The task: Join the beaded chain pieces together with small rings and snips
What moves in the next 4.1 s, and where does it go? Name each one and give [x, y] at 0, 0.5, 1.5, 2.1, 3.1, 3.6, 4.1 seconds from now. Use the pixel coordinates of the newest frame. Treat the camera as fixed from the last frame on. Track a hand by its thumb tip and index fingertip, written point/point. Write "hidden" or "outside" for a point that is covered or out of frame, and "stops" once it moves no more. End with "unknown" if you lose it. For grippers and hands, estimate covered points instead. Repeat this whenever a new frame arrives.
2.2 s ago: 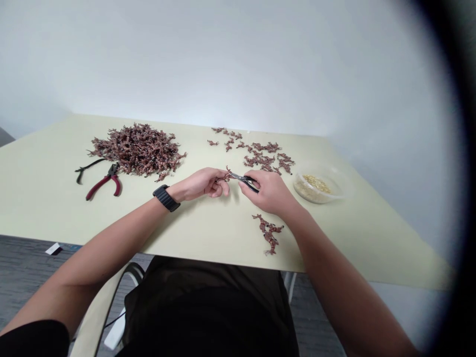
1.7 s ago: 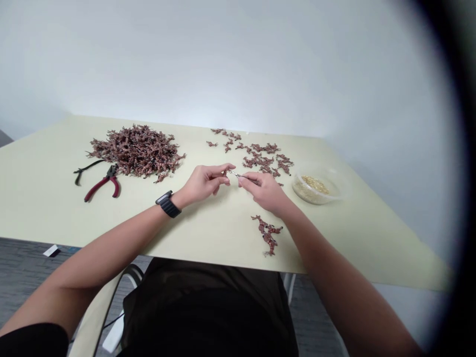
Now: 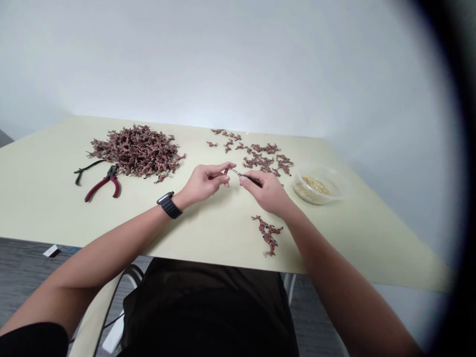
small brown deer-shaped piece: [227, 172] [225, 168] [228, 171] [225, 167] [228, 174] [222, 182] [222, 186]
left hand: [228, 177]/[235, 169] [228, 172]/[232, 174] [231, 177]/[233, 182] [228, 172]/[232, 168] [228, 175]/[233, 180] [222, 180]/[230, 187] [221, 184]/[228, 190]
right hand: [241, 179]/[243, 188] [244, 179]/[246, 181] [241, 181]/[249, 189] [243, 176]/[248, 184] [243, 181]/[247, 186] [242, 189]/[241, 190] [242, 193]/[239, 192]

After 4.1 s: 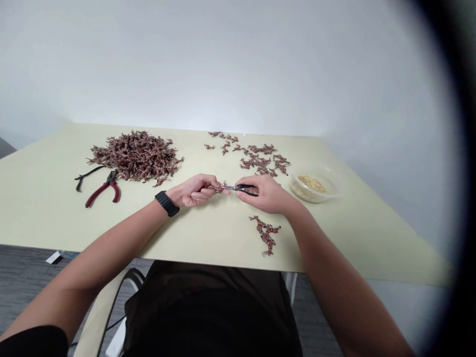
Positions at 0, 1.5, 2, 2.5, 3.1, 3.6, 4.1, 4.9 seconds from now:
black-handled pliers: [242, 188] [245, 182] [245, 178] [247, 173] [243, 177] [240, 181] [242, 177] [239, 176]
small brown deer-shaped piece: [219, 187] [224, 180] [224, 175] [222, 167] stops
left hand: [218, 186]/[225, 191] [222, 178]/[225, 182] [226, 180]/[231, 168] [224, 172]/[230, 164] [225, 175]/[232, 174] [219, 177]/[229, 167] [225, 176]/[228, 176] [227, 175]/[230, 164]
right hand: [239, 193]/[236, 193] [240, 186]/[242, 190] [237, 180]/[240, 189] [241, 177]/[242, 178] [240, 181]/[241, 182] [237, 177]/[236, 189] [239, 181]/[240, 182] [233, 178]/[233, 183]

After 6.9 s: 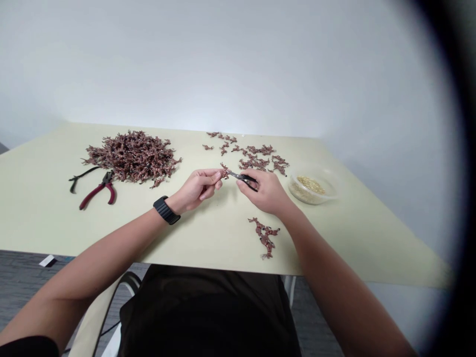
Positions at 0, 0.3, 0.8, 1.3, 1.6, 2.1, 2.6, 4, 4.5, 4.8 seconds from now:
left hand: [223, 175]/[227, 177] [223, 175]/[226, 177] [228, 178]/[229, 167] [227, 176]/[234, 171] [227, 178]/[230, 183] [227, 173]/[224, 182] [226, 183]/[226, 188] [227, 177]/[230, 170] [226, 175]/[229, 174] [225, 177]/[229, 178]

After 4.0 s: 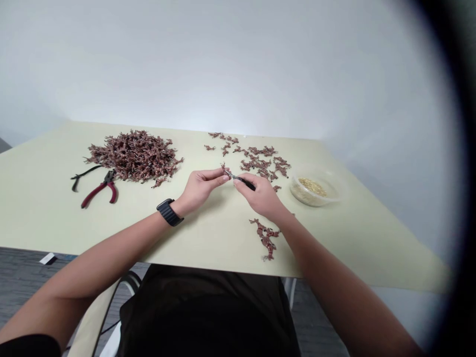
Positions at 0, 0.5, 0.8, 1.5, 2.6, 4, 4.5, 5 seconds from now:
black-handled pliers: [243, 180] [246, 176] [243, 179] [243, 180] [239, 191] [241, 196] stops
small brown deer-shaped piece: hidden hidden hidden hidden hidden [243, 166] [227, 176] [223, 185]
right hand: [236, 181]/[235, 187] [241, 181]/[242, 181] [241, 184]/[239, 179] [237, 180]/[237, 188] [230, 191]/[234, 181] [300, 182]/[301, 181] [288, 160]/[285, 163] [237, 182]/[236, 187]

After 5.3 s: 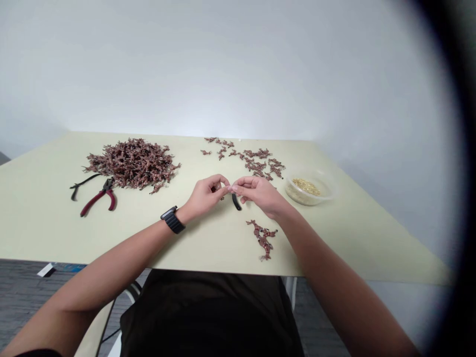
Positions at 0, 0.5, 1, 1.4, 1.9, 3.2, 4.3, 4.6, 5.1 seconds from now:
small brown deer-shaped piece: [219, 187] [219, 188] [222, 189] [231, 193] [231, 187] [227, 186] [230, 184] [232, 185] [233, 191]
left hand: [232, 187]/[230, 188] [236, 190]/[231, 191] [235, 191]/[231, 193] [234, 189]/[232, 189] [229, 182]/[230, 180] [227, 180]/[232, 178] [236, 192]/[234, 185] [235, 192]/[235, 183] [232, 185]/[233, 191]

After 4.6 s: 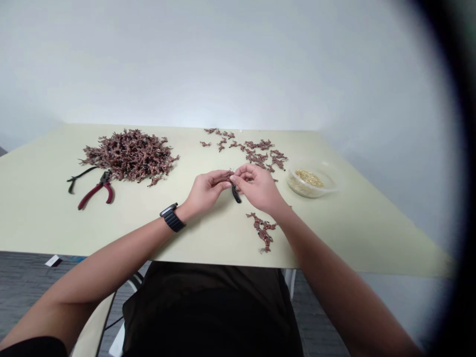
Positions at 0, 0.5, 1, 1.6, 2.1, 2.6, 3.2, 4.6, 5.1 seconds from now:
small brown deer-shaped piece: [231, 178] [233, 184] [237, 187] [241, 191] [241, 191] [241, 191] [241, 191] [241, 191] hidden
small brown deer-shaped piece: hidden [224, 191] [225, 184] [229, 177] [229, 176] [229, 171] [233, 172] [223, 167] [231, 176]
left hand: [235, 184]/[235, 175] [232, 177]/[233, 184] [233, 183]/[233, 179] [229, 179]/[230, 181] [230, 179]/[230, 180] [231, 175]/[231, 175] [234, 176]/[234, 173] [228, 169]/[226, 171] [235, 179]/[234, 179]
right hand: [233, 177]/[235, 177] [234, 179]/[231, 176] [232, 178]/[234, 179] [300, 177]/[299, 176] [299, 172]/[303, 172] [262, 164]/[263, 165] [237, 176]/[236, 180] [239, 173]/[240, 175] [236, 178]/[236, 181]

